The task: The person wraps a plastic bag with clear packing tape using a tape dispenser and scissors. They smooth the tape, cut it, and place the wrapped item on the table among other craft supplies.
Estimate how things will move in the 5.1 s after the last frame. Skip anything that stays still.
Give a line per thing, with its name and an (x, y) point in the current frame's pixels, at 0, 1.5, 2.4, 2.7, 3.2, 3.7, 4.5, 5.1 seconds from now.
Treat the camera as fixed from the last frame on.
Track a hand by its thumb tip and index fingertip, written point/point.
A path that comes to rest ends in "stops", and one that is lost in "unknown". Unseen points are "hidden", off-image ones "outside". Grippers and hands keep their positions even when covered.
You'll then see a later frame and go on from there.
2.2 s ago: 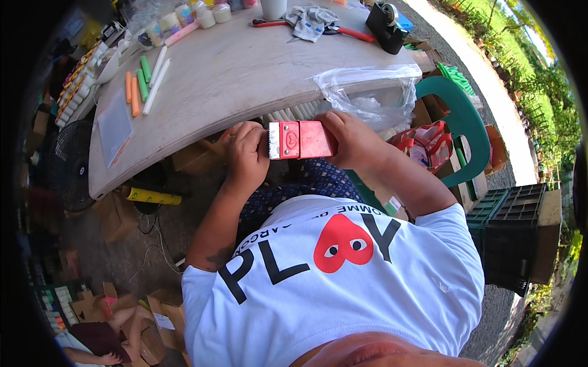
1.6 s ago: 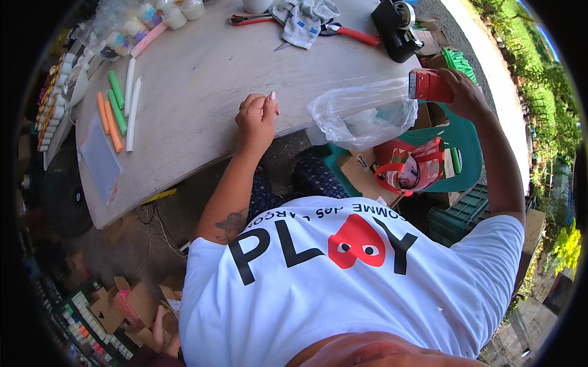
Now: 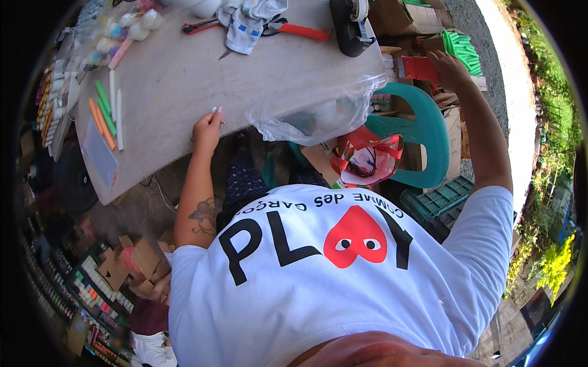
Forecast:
red packing tape dispenser: (421, 69) (411, 64) (415, 64) (414, 66) (417, 67) (417, 67) (428, 56) (430, 55)
left hand: (219, 108)/(220, 122) (228, 107)/(222, 121) (235, 113)/(231, 100) (255, 118)/(256, 92) unknown
right hand: (441, 75)/(429, 55) (435, 68)/(423, 53) (433, 68)/(422, 51) (433, 70)/(422, 51) (440, 76)/(425, 52) (440, 74)/(426, 52) (454, 68)/(435, 40) (457, 70)/(436, 40)

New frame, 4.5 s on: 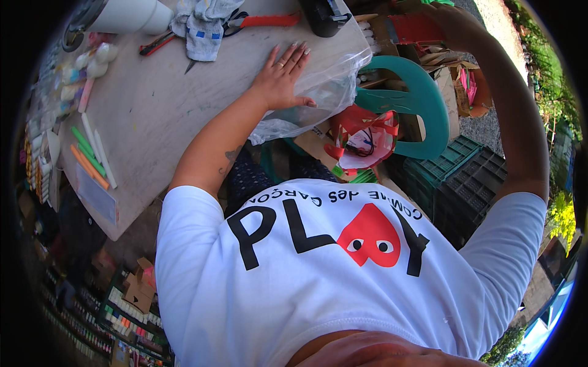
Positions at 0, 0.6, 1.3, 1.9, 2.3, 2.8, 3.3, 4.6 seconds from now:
red packing tape dispenser: (415, 28) (417, 27) (397, 40) (387, 43) (416, 61) (453, 91) (448, 157) (348, 185)
left hand: (314, 101)/(308, 52) (317, 104)/(312, 52) (314, 108)/(314, 59) (359, 97)/(365, 55) (357, 95)/(364, 54) (377, 79)/(371, 45) (385, 71)/(375, 37) unknown
right hand: (446, 40)/(421, 10) (450, 41)/(422, 10) (418, 44)/(405, 22) (402, 40)/(399, 31) (401, 39)/(401, 27) (447, 113)/(464, 99) (444, 174)/(462, 159) (340, 203)/(362, 195)

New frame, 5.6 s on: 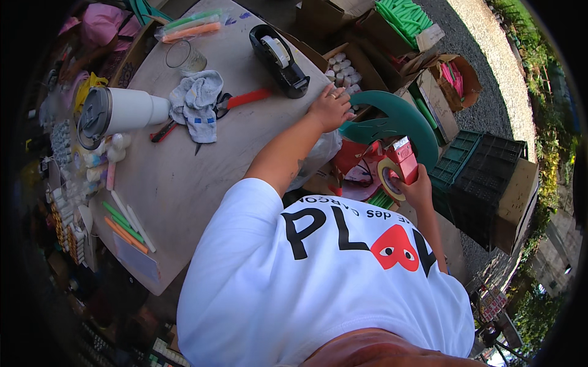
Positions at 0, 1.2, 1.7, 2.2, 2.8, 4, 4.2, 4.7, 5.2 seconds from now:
red packing tape dispenser: (399, 167) (217, 86) (225, 114) (402, 316) (361, 167) (230, 156) stops
bunch of three candles (orange, white, green): (191, 27) (191, 27) (191, 27) (191, 27) (191, 27) (191, 27) (191, 27) (128, 20) (113, 311)
clear plastic candle sleeve: (195, 25) (195, 25) (195, 25) (195, 25) (195, 25) (195, 25) (195, 25) (120, 24) (108, 317)
left hand: (350, 117)/(345, 106) (215, 250)/(209, 247) (196, 213)/(194, 208) (263, 174)/(263, 166) (215, 235)/(216, 240) (225, 279)/(225, 280) (236, 283)/(236, 283) (253, 289)/(256, 289) (181, 269)/(184, 247)
right hand: (395, 179)/(411, 169) (228, 107)/(230, 76) (229, 148)/(240, 121) (391, 305)/(401, 314) (353, 187)/(371, 164) (234, 21)/(247, 24) (232, 13)/(245, 16) outside (64, 258)/(68, 251)

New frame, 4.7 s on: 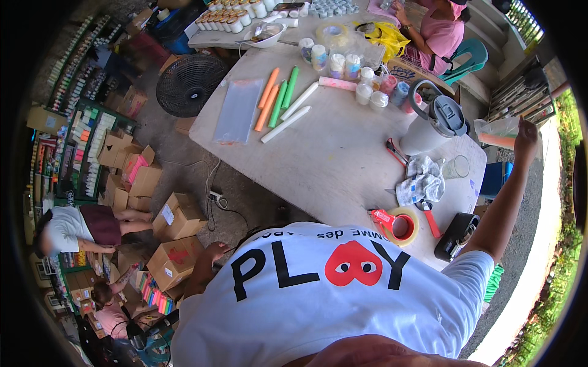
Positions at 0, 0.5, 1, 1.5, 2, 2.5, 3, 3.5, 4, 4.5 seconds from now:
bunch of three candles (orange, white, green): (498, 137) (280, 137) (240, 129) (285, 156) (313, 157) (305, 156) (316, 164) (322, 146) (309, 145) (298, 146)
clear plastic candle sleeve: (498, 132) (302, 129) (238, 133) (280, 142) (317, 141) (312, 140) (292, 102) (214, 120) (218, 119) (218, 117)
left hand: (230, 247)/(227, 248) (277, 192)/(291, 186) (241, 116)/(268, 114) (284, 167)/(293, 128) (315, 135)/(317, 123) (305, 126)/(311, 117) (249, 76)/(273, 74) (186, 116)/(196, 112) (208, 114)/(218, 116) (214, 115)/(222, 120)
right hand: (520, 120)/(521, 124) (394, 87)/(384, 85) (285, 173)/(283, 174) (313, 166)/(294, 159) (317, 163)/(309, 164) (307, 162)/(301, 167) (318, 165)/(309, 174) (338, 162)/(324, 169) (319, 166)/(327, 174) (300, 176)/(324, 179)

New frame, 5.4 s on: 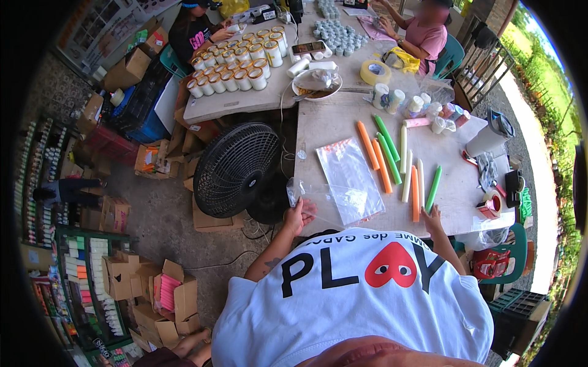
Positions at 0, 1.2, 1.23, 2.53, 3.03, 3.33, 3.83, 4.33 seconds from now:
bunch of three candles (orange, white, green): (422, 189) (422, 189) (422, 189) (413, 169) (407, 169) stops
clear plastic candle sleeve: (313, 196) (313, 199) (313, 199) (352, 186) (338, 194) (376, 184) (464, 208) (479, 242)
left hand: (299, 197)/(309, 201) (299, 200)/(308, 204) (298, 200)/(308, 204) (338, 181)/(342, 185) (315, 182)/(318, 184) (365, 174)/(375, 174) (378, 203)/(379, 207) (383, 214)/(380, 219)

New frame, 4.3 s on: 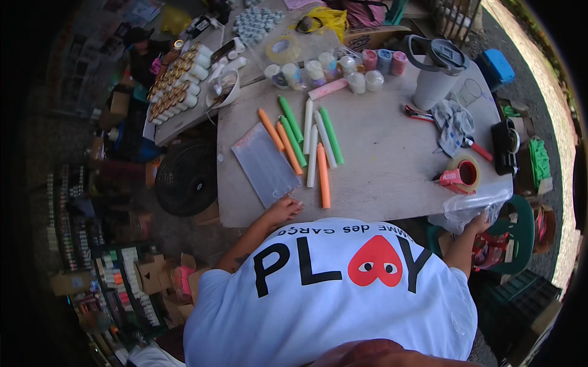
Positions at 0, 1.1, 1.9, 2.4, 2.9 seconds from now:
left hand: (300, 203)/(302, 206) (269, 255)/(270, 262) (247, 156)/(240, 143) (243, 162)/(238, 149) (242, 161)/(237, 148)
right hand: (484, 208)/(486, 213) (493, 217)/(496, 216) (220, 71)/(224, 55) (238, 60)/(224, 43) (236, 59)/(226, 49)

